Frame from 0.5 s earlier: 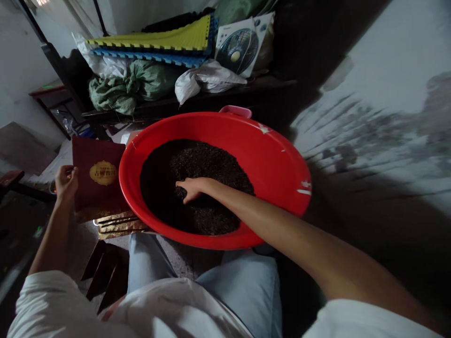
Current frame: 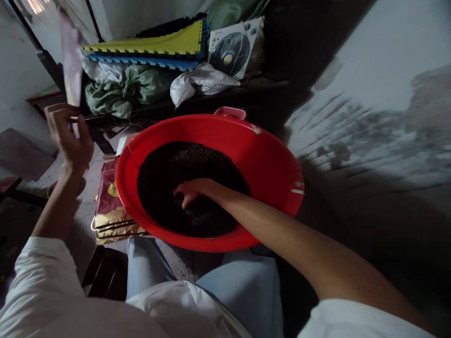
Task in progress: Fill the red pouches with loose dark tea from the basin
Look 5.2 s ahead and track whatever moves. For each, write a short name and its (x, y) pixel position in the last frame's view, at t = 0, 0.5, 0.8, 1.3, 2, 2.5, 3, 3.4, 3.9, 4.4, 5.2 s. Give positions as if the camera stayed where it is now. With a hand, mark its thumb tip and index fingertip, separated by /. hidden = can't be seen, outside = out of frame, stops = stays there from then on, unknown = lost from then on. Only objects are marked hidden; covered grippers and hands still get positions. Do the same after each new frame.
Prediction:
red pouch with gold label: (72, 61) (182, 140) (179, 143) (179, 143) (180, 144) (181, 144) (186, 151) (174, 161) (173, 163) (177, 167) (179, 170)
loose dark tea: (180, 198) (233, 181) (234, 176) (233, 177) (230, 180) (230, 180) (225, 169) (225, 169) (225, 169) (222, 165) (221, 146)
left hand: (79, 120)/(75, 118) (177, 158)/(181, 156) (193, 169)/(188, 164) unknown
right hand: (184, 209)/(173, 199) (217, 188)/(213, 181) (218, 185)/(218, 182) (215, 185)/(217, 182) (210, 191)/(221, 188) (215, 187)/(219, 186) (206, 174)/(211, 172) (206, 171)/(211, 169) (204, 173)/(209, 171) (204, 169)/(209, 166) (208, 136)/(210, 146)

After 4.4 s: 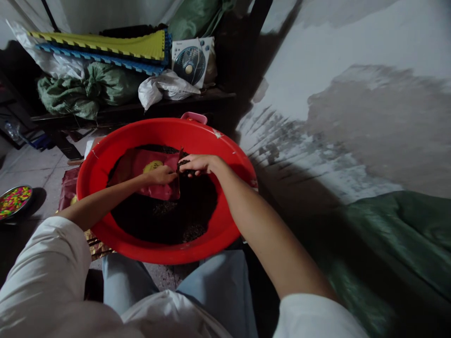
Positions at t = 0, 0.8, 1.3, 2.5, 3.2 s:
red pouch with gold label: (149, 174) (152, 177) (152, 177) (152, 164) (153, 140)
loose dark tea: (190, 171) (188, 153) (190, 147) (168, 202) (168, 202)
left hand: (177, 175)/(171, 185) (174, 186)/(166, 191) (185, 198)/(170, 193) (175, 170)/(175, 173) (165, 160)/(166, 160)
right hand: (175, 175)/(179, 171) (176, 142)/(178, 152) (180, 126)/(181, 142) unknown

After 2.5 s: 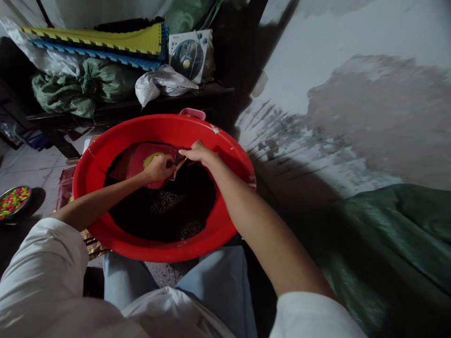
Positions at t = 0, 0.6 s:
red pouch with gold label: (149, 161) (149, 137)
left hand: (172, 167)/(172, 170) (162, 157)/(163, 157)

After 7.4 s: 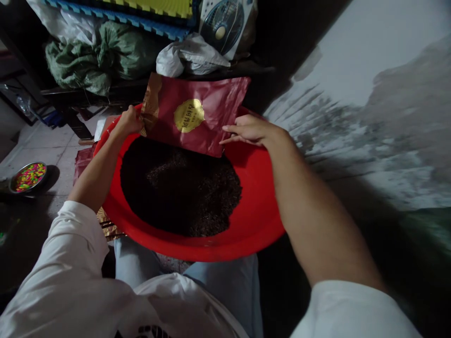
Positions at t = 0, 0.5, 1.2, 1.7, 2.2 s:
red pouch with gold label: (192, 115) (178, 132) (181, 133) (181, 135) (180, 136)
left hand: (146, 122)/(142, 119) (196, 124)/(181, 137) (186, 138)/(178, 147) (182, 136)/(174, 145) (183, 144)/(181, 145)
right hand: (216, 128)/(217, 131) (183, 149)/(198, 150) (173, 154)/(186, 156) (171, 143)/(188, 158) (174, 150)/(183, 155)

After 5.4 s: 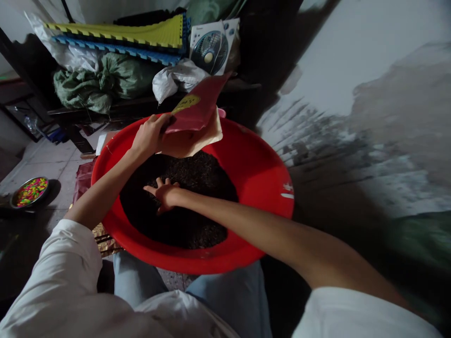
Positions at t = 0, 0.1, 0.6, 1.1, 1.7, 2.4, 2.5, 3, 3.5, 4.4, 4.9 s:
red pouch with gold label: (193, 115) (196, 119) (195, 135) (191, 134) (182, 124) (188, 130) (191, 132) (203, 133) (185, 123) (202, 139) (199, 164)
loose dark tea: (180, 200) (180, 200) (180, 200) (143, 208) (178, 160) (179, 201) (179, 201) (179, 201) (179, 201) (155, 222) (188, 171)
left hand: (164, 131)/(174, 117) (166, 135)/(177, 123) (165, 149)/(172, 150) (163, 147)/(172, 146) (166, 135)/(168, 132) (169, 130)/(170, 128) (170, 130)/(173, 129) (186, 147)/(191, 124) (164, 125)/(172, 110) (177, 143)/(198, 115) (183, 159)/(189, 137)
right hand: (159, 218)/(144, 188) (159, 215)/(145, 191) (154, 225)/(138, 212) (150, 220)/(131, 209) (178, 160)/(178, 153) (203, 132)/(211, 114) (211, 130)/(214, 120) (218, 103)/(211, 104) (182, 129)/(173, 124) (162, 231)/(152, 221) (191, 179)/(191, 173)

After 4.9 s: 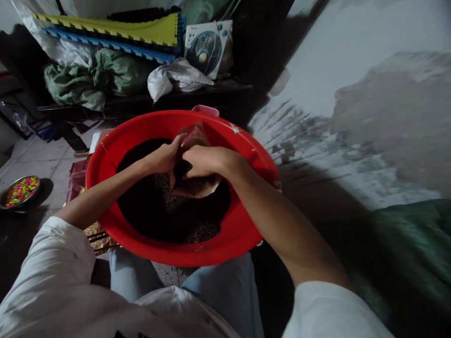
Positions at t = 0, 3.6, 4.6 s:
red pouch with gold label: (194, 161) (182, 167) (184, 168)
loose dark tea: (183, 169) (149, 224) (174, 210)
left hand: (178, 157)/(184, 135) (169, 154)/(177, 152) (172, 152)/(178, 149)
right hand: (185, 176)/(186, 171) (159, 238)/(139, 223) (147, 237)/(135, 222)

